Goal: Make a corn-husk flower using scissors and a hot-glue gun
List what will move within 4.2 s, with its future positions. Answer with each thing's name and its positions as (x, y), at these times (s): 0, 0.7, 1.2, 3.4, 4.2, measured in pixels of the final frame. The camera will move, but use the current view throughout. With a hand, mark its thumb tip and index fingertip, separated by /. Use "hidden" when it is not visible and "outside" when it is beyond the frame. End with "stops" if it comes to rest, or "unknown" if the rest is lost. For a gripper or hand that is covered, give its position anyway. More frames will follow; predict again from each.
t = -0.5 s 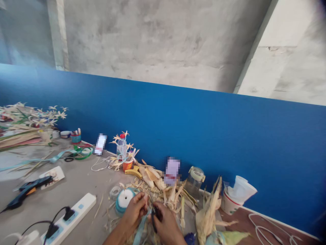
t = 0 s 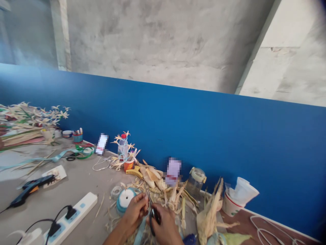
black-handled scissors: (152, 212) (152, 212) (156, 209) (171, 206) (175, 203)
corn-husk petal piece: (148, 199) (147, 199) (150, 199) (153, 203) (154, 206)
left hand: (150, 196)/(146, 203) (149, 195)/(145, 203) (151, 197)/(149, 203) (155, 200)/(152, 208) (156, 204)/(156, 213)
right hand: (154, 219)/(149, 207) (152, 219)/(148, 206) (157, 214)/(155, 203) (165, 208)/(169, 200) (170, 202)/(174, 195)

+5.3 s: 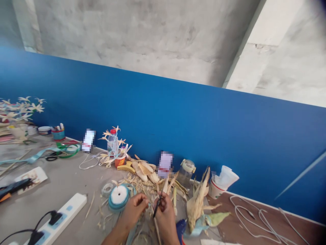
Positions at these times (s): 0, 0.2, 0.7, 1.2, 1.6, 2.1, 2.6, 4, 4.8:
black-handled scissors: (159, 200) (159, 201) (152, 212) (147, 217) (146, 217) (159, 201) (157, 204) (149, 216) (147, 217)
corn-husk petal piece: (147, 200) (146, 198) (141, 195) (139, 193) (139, 193) (145, 199) (144, 197) (139, 192) (140, 193)
left hand: (149, 199)/(147, 205) (149, 196)/(146, 202) (143, 191)/(142, 197) (141, 191)/(140, 195) (140, 189)/(140, 194) (145, 196)/(145, 200) (144, 192)/(144, 198) (141, 190)/(140, 194) (143, 192)/(141, 196)
right hand: (153, 201)/(158, 193) (153, 202)/(158, 193) (148, 212)/(149, 204) (143, 221)/(142, 214) (143, 221)/(141, 213) (154, 203)/(156, 196) (151, 205)/(156, 197) (143, 218)/(144, 211) (142, 218)/(142, 214)

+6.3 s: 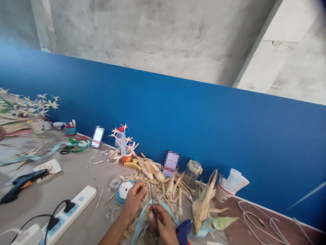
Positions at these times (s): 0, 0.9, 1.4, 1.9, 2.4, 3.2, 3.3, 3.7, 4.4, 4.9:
black-handled scissors: (154, 212) (153, 214) (163, 203) (164, 201) (161, 206) (152, 214) (152, 214) (152, 215) (157, 210) (158, 215)
corn-husk petal piece: (146, 186) (145, 186) (146, 189) (156, 200) (149, 191) (145, 187) (145, 187) (145, 187) (144, 187) (142, 185)
left hand: (147, 187)/(147, 190) (147, 185)/(146, 190) (148, 186)/(147, 194) (157, 196)/(155, 203) (152, 190)/(149, 197) (147, 185)/(145, 193) (147, 185)/(145, 193) (147, 185)/(145, 193) (145, 184)/(144, 191) (143, 183)/(142, 189)
right hand: (149, 214)/(149, 212) (147, 215)/(148, 212) (156, 206)/(160, 197) (157, 203)/(163, 196) (155, 207)/(159, 199) (147, 220)/(148, 214) (146, 220)/(148, 215) (146, 219)/(147, 215) (153, 210)/(150, 211) (153, 218)/(152, 219)

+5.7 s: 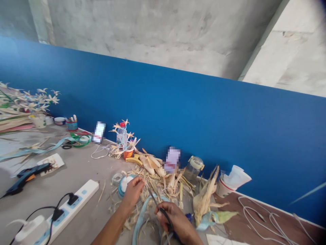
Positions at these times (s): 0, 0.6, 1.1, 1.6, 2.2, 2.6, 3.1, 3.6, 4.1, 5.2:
black-handled scissors: (160, 209) (159, 210) (160, 210) (160, 212) (160, 215) (164, 202) (156, 203) (155, 192) stops
corn-husk petal piece: (144, 181) (144, 181) (144, 182) (144, 183) (142, 180) (144, 180) (150, 184) (150, 185) (151, 187) (148, 184)
left hand: (145, 180)/(143, 186) (144, 180)/(143, 185) (144, 183)/(143, 187) (144, 183)/(143, 187) (144, 180)/(142, 185) (146, 178)/(145, 182) (152, 182)/(150, 191) (152, 182)/(150, 191) (153, 184)/(151, 190) (150, 182)/(150, 190)
right hand: (157, 213)/(156, 215) (157, 217)/(155, 217) (160, 217)/(157, 218) (158, 219)/(157, 220) (162, 225)/(157, 223) (162, 208)/(161, 199) (159, 211)/(157, 202) (159, 207)/(157, 203) (161, 204)/(157, 198) (160, 193)/(159, 201)

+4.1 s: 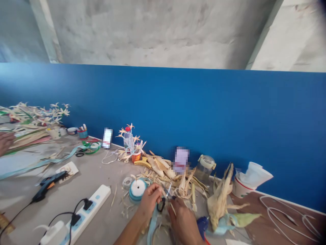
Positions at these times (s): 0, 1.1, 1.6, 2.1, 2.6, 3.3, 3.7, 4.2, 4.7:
corn-husk petal piece: (161, 190) (158, 187) (133, 179) (140, 179) (153, 185) (161, 191) (165, 202) (168, 209) (168, 208)
small corn-husk strip: hidden (171, 198) (171, 199) (163, 201) (164, 200) (172, 201) (171, 206) stops
left hand: (163, 187)/(161, 193) (159, 185)/(160, 193) (134, 180)/(136, 177) (142, 180)/(143, 184) (154, 185)/(156, 188) (164, 197)/(166, 196) (167, 209)/(167, 208) (169, 217)/(165, 215) (169, 212)/(165, 213)
right hand: (173, 206)/(168, 201) (170, 196)/(171, 204) (172, 198)/(172, 204) (166, 202)/(166, 209) (165, 201)/(165, 207) (172, 200)/(174, 207) (173, 207)/(176, 213) (171, 212)/(174, 218) (170, 206)/(173, 214)

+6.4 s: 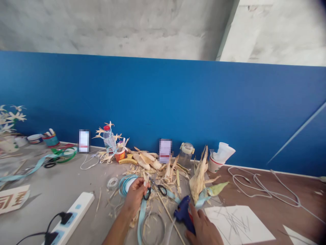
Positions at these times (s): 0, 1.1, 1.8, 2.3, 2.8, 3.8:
blue hot-glue gun: (184, 213) (159, 192) (159, 193) (157, 195) (159, 194) (165, 189)
right hand: (193, 231)/(189, 206) (158, 203)/(159, 203) (158, 203)/(161, 207) (157, 205)/(161, 208) (158, 205)/(161, 207) (169, 200)/(166, 193)

